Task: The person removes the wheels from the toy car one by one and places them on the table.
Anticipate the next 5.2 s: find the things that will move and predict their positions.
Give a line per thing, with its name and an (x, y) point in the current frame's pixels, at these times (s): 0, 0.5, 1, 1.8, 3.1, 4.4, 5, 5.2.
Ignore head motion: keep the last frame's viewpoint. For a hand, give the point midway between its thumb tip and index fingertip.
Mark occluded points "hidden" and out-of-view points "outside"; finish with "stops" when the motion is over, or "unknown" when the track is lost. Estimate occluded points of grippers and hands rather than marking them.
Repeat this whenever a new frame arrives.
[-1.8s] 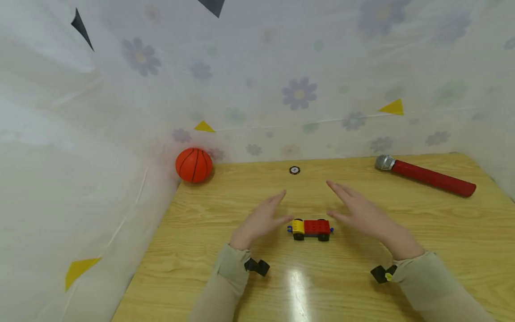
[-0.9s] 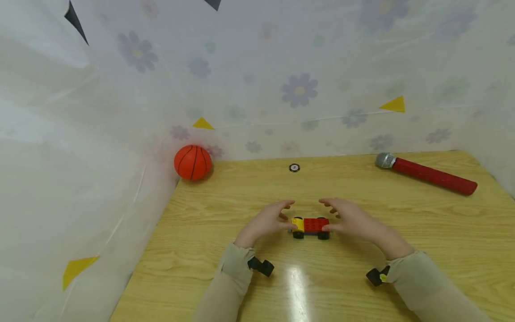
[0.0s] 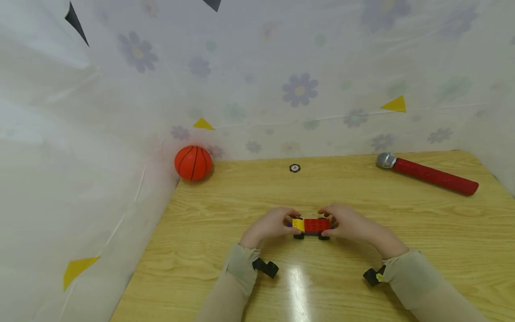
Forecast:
red and yellow toy car: (311, 226) (311, 227) (312, 223) (311, 216) (311, 205) (307, 200) stops
black toy wheel: (322, 217) hidden hidden hidden hidden (322, 206) (317, 207) (317, 207)
black toy wheel: (299, 217) hidden hidden (301, 206) (307, 190) (306, 185) stops
left hand: (304, 224) (303, 225) (304, 221) (304, 211) (302, 193) stops
right hand: (322, 224) (322, 226) (324, 224) (322, 219) (321, 214) (317, 210) (319, 205) (318, 206)

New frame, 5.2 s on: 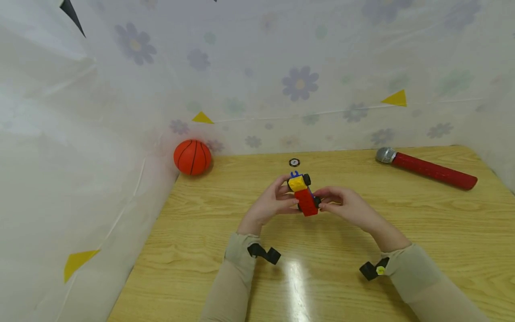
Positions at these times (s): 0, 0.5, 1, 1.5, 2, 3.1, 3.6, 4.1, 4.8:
black toy wheel: (317, 201) (316, 200) (315, 200) (316, 201) (315, 203) (317, 205) (319, 202) (326, 194) (328, 194)
right hand: (318, 200) (317, 200) (316, 201) (316, 203) (316, 204) (317, 206) (320, 204) (328, 195) (332, 191)

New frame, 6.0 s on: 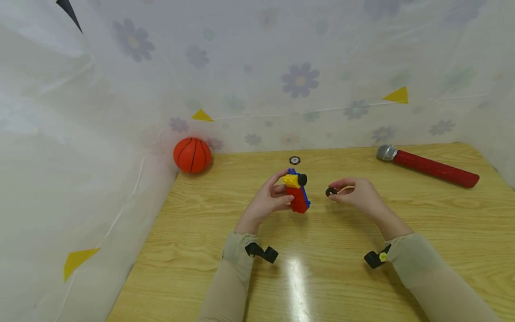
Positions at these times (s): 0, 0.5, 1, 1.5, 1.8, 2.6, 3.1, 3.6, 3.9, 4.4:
black toy wheel: (331, 191) (329, 195) (329, 198) (330, 201) stops
right hand: (331, 192) (330, 195) (331, 198) (331, 201) (331, 201) (333, 192) (334, 186) (327, 181) (324, 179) (320, 178)

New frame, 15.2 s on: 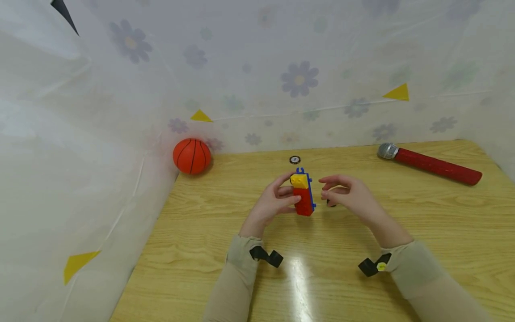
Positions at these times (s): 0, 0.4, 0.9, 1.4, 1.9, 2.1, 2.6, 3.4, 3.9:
left hand: (301, 183) (303, 186) (306, 189) stops

